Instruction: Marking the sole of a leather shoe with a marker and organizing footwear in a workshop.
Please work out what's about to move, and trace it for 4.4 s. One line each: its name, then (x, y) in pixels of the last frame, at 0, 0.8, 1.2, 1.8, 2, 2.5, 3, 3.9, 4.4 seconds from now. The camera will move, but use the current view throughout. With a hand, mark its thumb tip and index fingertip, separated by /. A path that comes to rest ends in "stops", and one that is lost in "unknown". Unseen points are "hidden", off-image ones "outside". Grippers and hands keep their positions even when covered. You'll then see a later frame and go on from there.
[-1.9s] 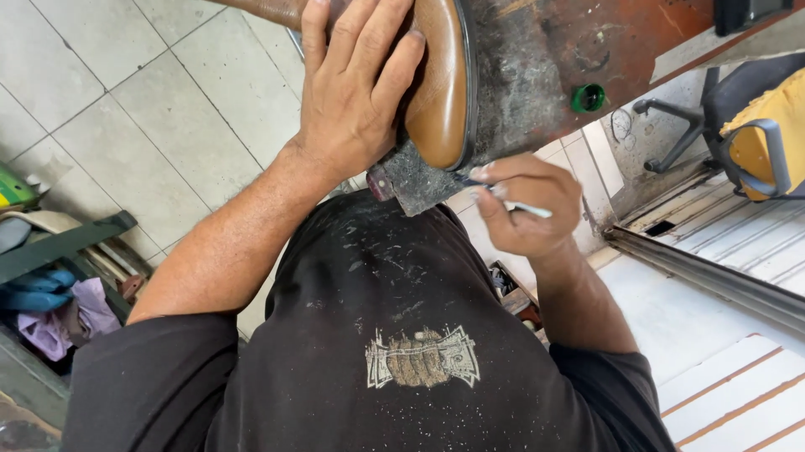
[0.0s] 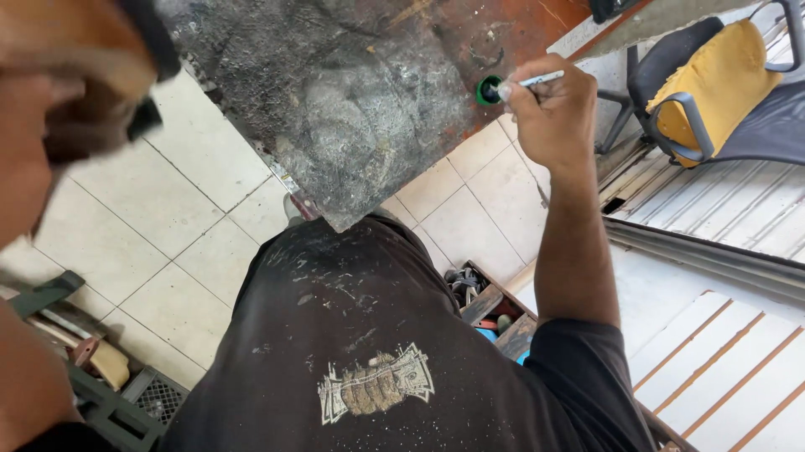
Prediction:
brown leather ankle boot with black heel: (82, 69) (205, 155) (202, 158) (203, 158) (203, 158) (204, 159) (201, 160) stops
thin white-handled brush: (526, 83) (416, 83) (301, 55) (268, 22) (289, 51) (286, 47) (289, 78) (279, 50) (306, 112)
left hand: (95, 84)/(128, 68) (219, 157)/(211, 97) (205, 163)/(216, 102) (203, 160)/(215, 101) (205, 162)/(216, 101) (205, 158)/(215, 100) (207, 157)/(215, 98) stops
right hand: (513, 83)/(515, 78) (398, 88)/(414, 71) (269, 71)/(284, 49) (245, 39)/(260, 20) (260, 62)/(272, 56) (258, 61)/(281, 50) (268, 89)/(289, 86) (260, 58)/(268, 52) (281, 116)/(294, 112)

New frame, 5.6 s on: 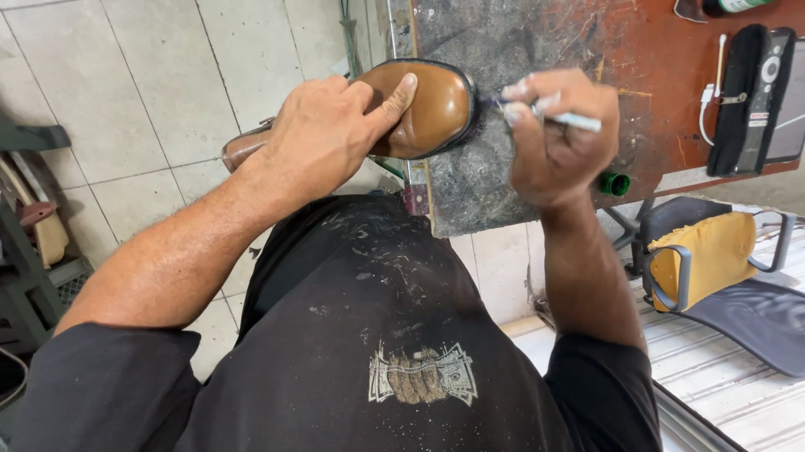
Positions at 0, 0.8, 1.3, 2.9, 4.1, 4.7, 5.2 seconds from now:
brown leather ankle boot with black heel: (358, 121) (376, 132) (377, 129) outside outside outside hidden
thin white-handled brush: (543, 114) (550, 117) (535, 123) (559, 107) (559, 107) (559, 107) hidden
green bottle cap: (614, 183) (614, 183) (614, 183) (648, 184) (475, 188) outside outside
small dark dye bottle with green label: (735, 5) (735, 5) (735, 5) (735, 5) (438, 179) outside outside
left hand: (368, 116)/(409, 78) (380, 141)/(408, 61) (370, 138)/(412, 65) (649, 15)/outside (431, 205)/(440, 174) (2, 212)/outside outside
right hand: (523, 99)/(541, 109) (532, 110)/(549, 114) (521, 111)/(532, 122) (633, 186)/(657, 177) (461, 202)/(487, 168) outside outside

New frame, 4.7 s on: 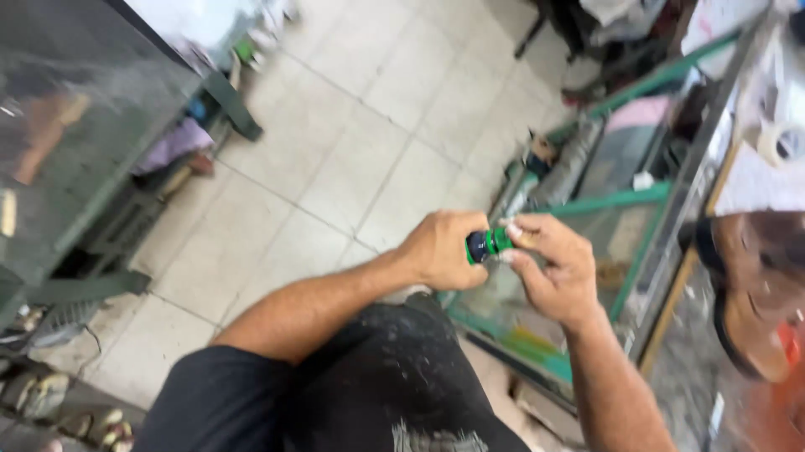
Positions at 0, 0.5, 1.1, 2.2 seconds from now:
green bottle cap: (501, 240) (507, 38) outside outside
small dark dye bottle with green label: (478, 247) (473, 87) outside outside
left hand: (481, 267)/(481, 241) (479, 104)/(479, 88) outside outside
right hand: (502, 253)/(509, 232) (506, 59)/(511, 42) outside outside

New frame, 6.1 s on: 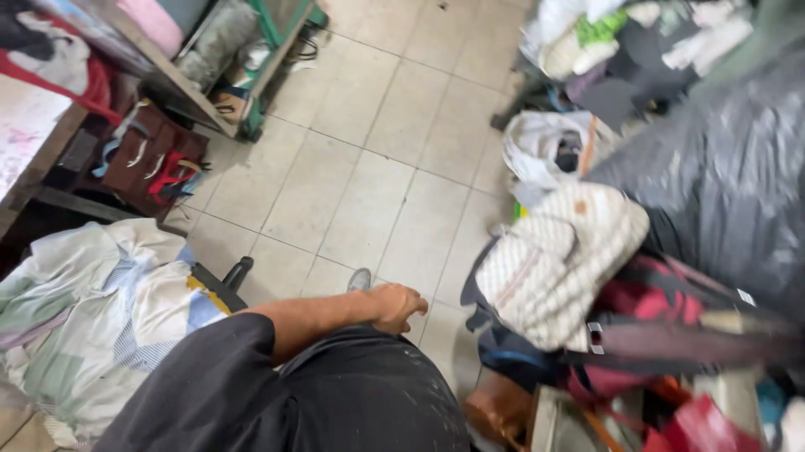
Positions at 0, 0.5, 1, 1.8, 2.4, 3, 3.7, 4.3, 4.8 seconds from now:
left hand: (407, 329)/(422, 313) (311, 200)/(317, 187) (289, 117)/(292, 113) outside outside outside outside outside outside

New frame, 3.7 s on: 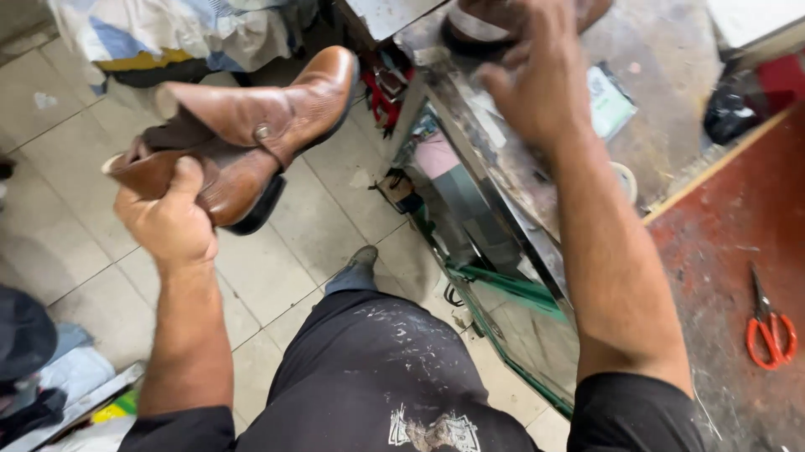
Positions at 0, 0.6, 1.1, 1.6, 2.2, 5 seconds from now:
brown leather ankle boot with black heel: (239, 141) (320, 52) (480, 19) (485, 45) (476, 31) hidden
brown leather ankle boot with taped heel: (503, 20) (500, 7) (542, 67) (542, 73) (511, 70) hidden
left hand: (194, 155)/(168, 148) (270, 56)/(250, 32) (449, 28)/(450, 40) (480, 142)/(484, 103) (491, 34)/(482, 27) (445, 374)/(457, 366)
right hand: (488, 73)/(512, 7) outside (548, 107)/(562, 101) (495, 324)/(504, 321) (545, 390)/(550, 384) outside

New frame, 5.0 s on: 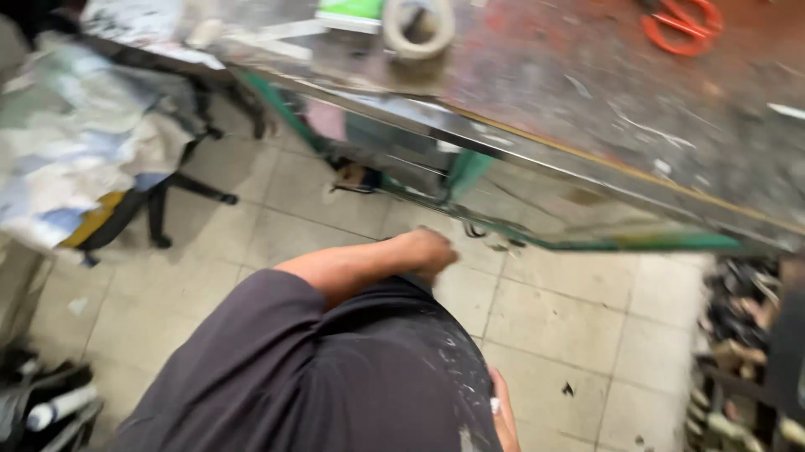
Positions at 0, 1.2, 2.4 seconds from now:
left hand: (440, 275)/(450, 262) (593, 287)/(582, 274) (771, 94)/(744, 93)
right hand: (485, 388)/(485, 366) outside/(792, 389) outside

